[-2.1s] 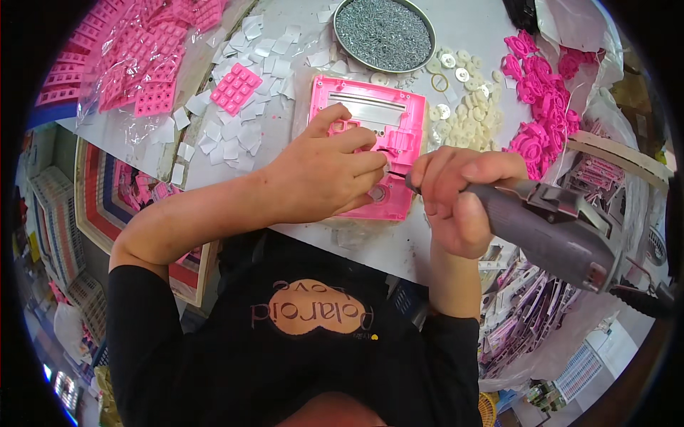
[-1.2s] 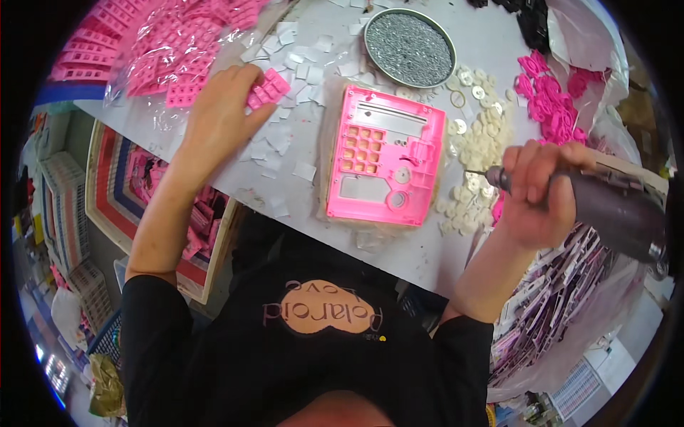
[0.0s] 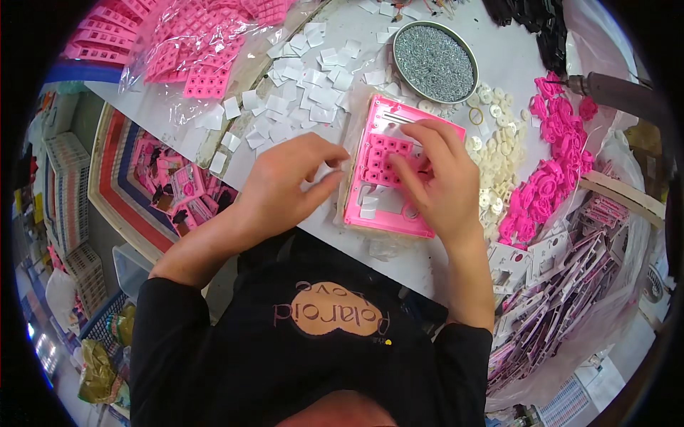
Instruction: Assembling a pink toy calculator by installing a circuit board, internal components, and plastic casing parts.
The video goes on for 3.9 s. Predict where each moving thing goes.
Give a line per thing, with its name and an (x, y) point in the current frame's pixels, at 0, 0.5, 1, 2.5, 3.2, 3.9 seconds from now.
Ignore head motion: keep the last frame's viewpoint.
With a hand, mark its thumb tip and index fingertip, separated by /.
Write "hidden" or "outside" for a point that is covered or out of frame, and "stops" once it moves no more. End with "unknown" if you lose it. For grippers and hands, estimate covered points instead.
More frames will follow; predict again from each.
left hand: (338, 180)/(345, 158) (358, 211)/(384, 195) (371, 196)/(371, 196) (259, 133)/(265, 114) (333, 59)/(343, 46) outside
right hand: (398, 157)/(406, 139) (432, 174)/(436, 165) (424, 170)/(427, 160) (398, 205)/(410, 155) (333, 231)/(370, 156) (369, 206)/(381, 158)

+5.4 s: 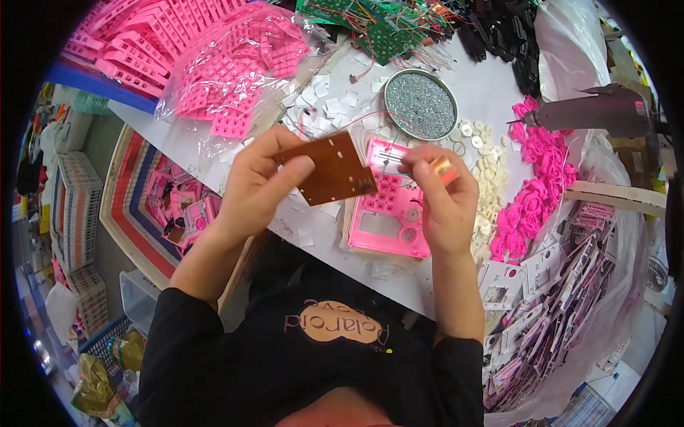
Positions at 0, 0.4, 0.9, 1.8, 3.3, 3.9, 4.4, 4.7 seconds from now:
brown and green circuit board with wires: (327, 169) (332, 164) (321, 170) (324, 231) (406, 225) (405, 209) (389, 194) (387, 191)
left hand: (312, 166)/(315, 158) (315, 162)/(325, 134) (305, 162)/(329, 146) (307, 231)/(316, 217) (361, 215)/(368, 201) (332, 196)/(344, 194) (321, 205)/(335, 202) (351, 229)/(367, 208)
right hand: (409, 164)/(404, 153) (425, 181)/(410, 175) (365, 178)/(355, 186) (413, 312)/(404, 311) (406, 224)/(404, 211) (401, 206)/(402, 198) (387, 189)/(394, 174) (397, 182)/(418, 142)

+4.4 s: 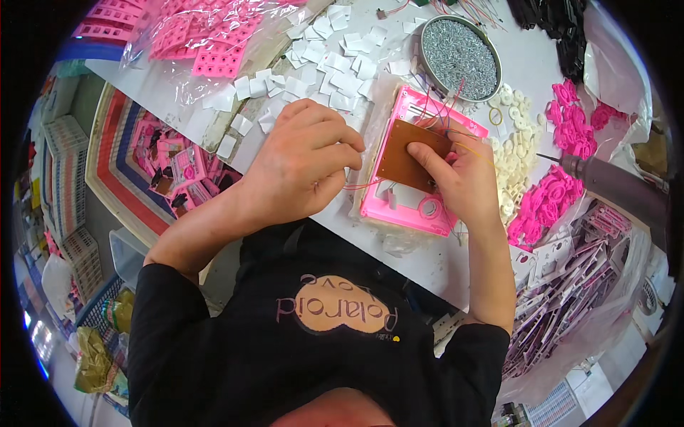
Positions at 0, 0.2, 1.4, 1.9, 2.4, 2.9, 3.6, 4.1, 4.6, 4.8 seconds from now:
brown and green circuit board with wires: (413, 156) (412, 154) (412, 148) (413, 148) (409, 153) (405, 153) (410, 156) (397, 152) stops
left hand: (330, 164)/(348, 162) (364, 194)/(387, 172) (352, 207)/(381, 178) (359, 205)/(379, 181) (363, 201)/(385, 182) (368, 208)/(386, 192) (330, 177)/(354, 159) (335, 185)/(359, 168) (366, 119)/(388, 102) (439, 40)/(433, 34)
right hand: (412, 150)/(420, 132) (423, 142)/(456, 100) (396, 193)/(400, 145) (406, 190)/(399, 143) (412, 185)/(410, 138) (413, 195)/(412, 140) (422, 196)/(415, 143) (415, 195)/(403, 146) (408, 187)/(405, 139) (401, 185)/(405, 137)

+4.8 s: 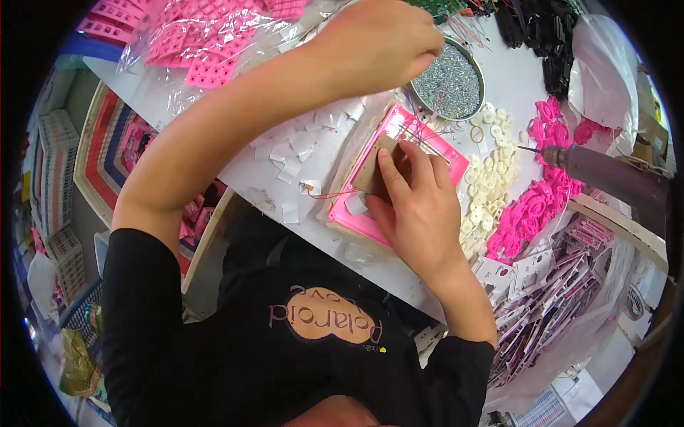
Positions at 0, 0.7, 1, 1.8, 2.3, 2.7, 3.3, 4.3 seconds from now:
gray electric screwdriver: (615, 179) (619, 159) (597, 252) (563, 329) (567, 324) (557, 283) (551, 268) (548, 258)
left hand: (426, 63)/(421, 56) (450, 61)/(440, 54) (440, 131)/(424, 130) (391, 203)/(389, 225) (372, 200)/(359, 222) (347, 196)/(352, 188) (337, 194)/(337, 194) (331, 199)/(332, 198)
right hand: (382, 202)/(387, 156) (607, 161)/(590, 98) (564, 231)/(585, 181) (530, 361)/(573, 315) (527, 342)/(571, 295) (504, 274)/(532, 228) (505, 250)/(529, 204) (499, 238)/(517, 186)

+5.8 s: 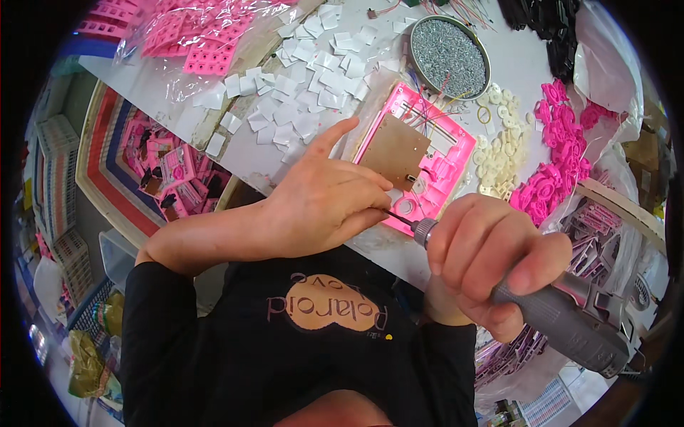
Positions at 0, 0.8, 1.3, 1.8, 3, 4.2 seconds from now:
gray electric screwdriver: (534, 299) (554, 269) (565, 256) (564, 216) (566, 206) (552, 209)
left hand: (373, 214)/(380, 206) (357, 174)/(355, 152) (453, 44)/(441, 45) (340, 172)/(342, 172) (351, 182)/(359, 175) (376, 215)/(377, 206)
right hand: (484, 330)/(518, 281) (518, 274)/(547, 219) (530, 244)/(559, 198) (508, 195)/(524, 141) (475, 173)/(490, 121) (464, 191)/(496, 138)

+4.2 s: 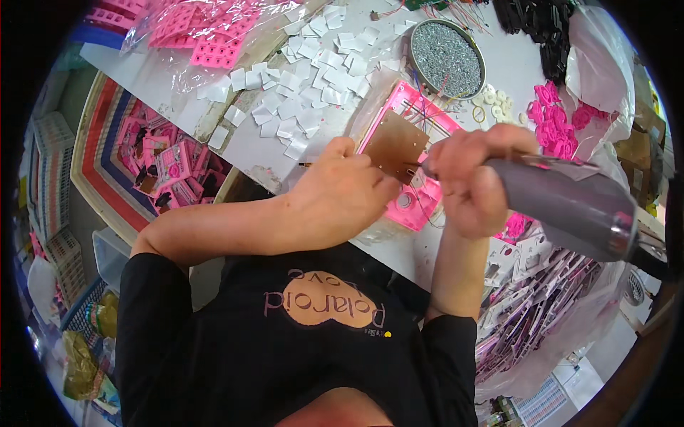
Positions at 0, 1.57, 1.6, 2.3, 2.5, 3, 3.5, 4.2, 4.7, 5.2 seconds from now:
gray electric screwdriver: (545, 196) (589, 178) stops
small white adhesive square: hidden (371, 175) (370, 175) (387, 187) (382, 182) (381, 174) hidden hidden hidden hidden
left hand: (374, 209)/(376, 199) (353, 182)/(355, 172) (353, 182)/(356, 173) (372, 187)/(374, 182) (367, 184)/(367, 177) (372, 171)/(378, 162) (367, 180)/(382, 169) (325, 174)/(338, 142) (352, 156)/(371, 142) (379, 154)/(388, 138)
right hand: (463, 177)/(492, 128) (378, 179)/(386, 161) (378, 178)/(385, 161) (388, 196)/(392, 183) (389, 198)/(393, 188) (370, 200)/(377, 188) (374, 190)/(373, 177) (369, 198)/(372, 172) (368, 212)/(369, 184) (372, 186)/(375, 179)

